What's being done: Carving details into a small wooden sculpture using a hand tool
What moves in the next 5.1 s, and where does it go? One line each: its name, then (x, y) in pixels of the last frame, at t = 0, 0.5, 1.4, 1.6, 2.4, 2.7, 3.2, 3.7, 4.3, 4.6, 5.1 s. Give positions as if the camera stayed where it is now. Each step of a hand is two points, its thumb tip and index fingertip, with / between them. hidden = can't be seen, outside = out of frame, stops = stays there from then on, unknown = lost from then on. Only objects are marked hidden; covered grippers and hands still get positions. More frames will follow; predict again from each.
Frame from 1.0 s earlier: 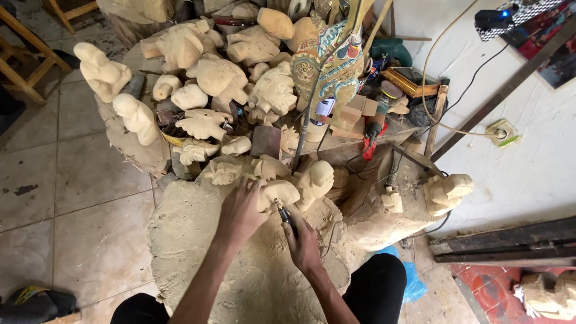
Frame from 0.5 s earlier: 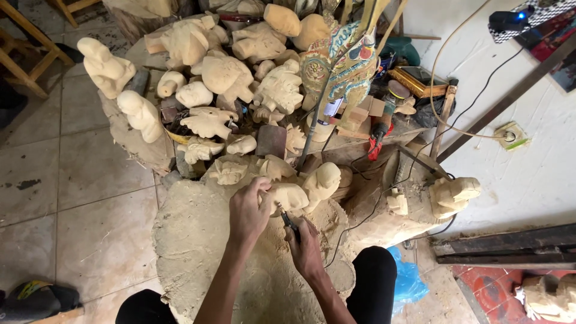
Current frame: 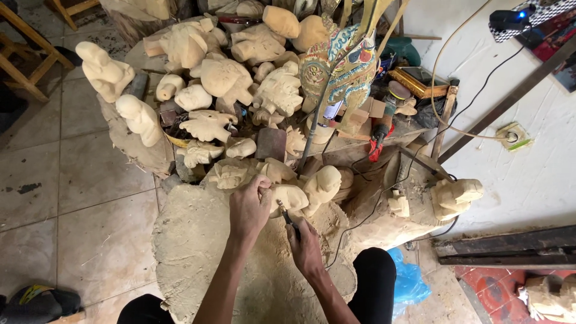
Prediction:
black corded rotary carving tool: (289, 221) (291, 218) (290, 219) (291, 220) (295, 218) (296, 216) (296, 211) (293, 210) (293, 210) (309, 203) (301, 208)
left hand: (261, 189)/(269, 183) (269, 187)/(272, 185) (271, 190)/(272, 187) (276, 188)/(273, 189) (277, 187)/(272, 187) (271, 189)/(272, 185) (280, 189)/(272, 188) (275, 190)/(273, 188) (277, 189)/(274, 188) (267, 190)/(271, 189) (271, 193)/(273, 191)
right hand: (287, 226)/(286, 219) (290, 223)/(288, 209) (289, 225)/(289, 212) (290, 227)/(289, 217) (290, 221)/(288, 207) (291, 217)/(288, 204) (292, 215)/(291, 205) (293, 216)/(291, 207) (293, 216)/(290, 210) (304, 216)/(306, 199) (294, 216)/(291, 203)

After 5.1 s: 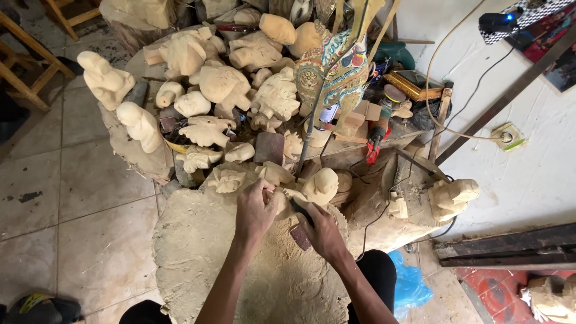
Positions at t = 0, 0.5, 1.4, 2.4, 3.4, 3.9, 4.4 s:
small pale wooden sculpture: (281, 202) (284, 200) (280, 202) (261, 208) (270, 215) (261, 217) (266, 220)
black corded rotary carving tool: (300, 210) (300, 216) (318, 206) (314, 206) (308, 212) (303, 213) (307, 218)
left hand: (269, 195)/(272, 193) (273, 191)/(274, 192) (261, 193)/(265, 192) (240, 203)/(217, 186) (268, 219)/(273, 199) (251, 213)/(243, 199) (253, 221)/(246, 207)
right hand: (292, 217)/(290, 205) (296, 219)/(291, 209) (309, 219)/(318, 200) (315, 229)/(314, 208) (311, 232)/(312, 206) (326, 233)/(308, 210) (302, 246)/(309, 238)

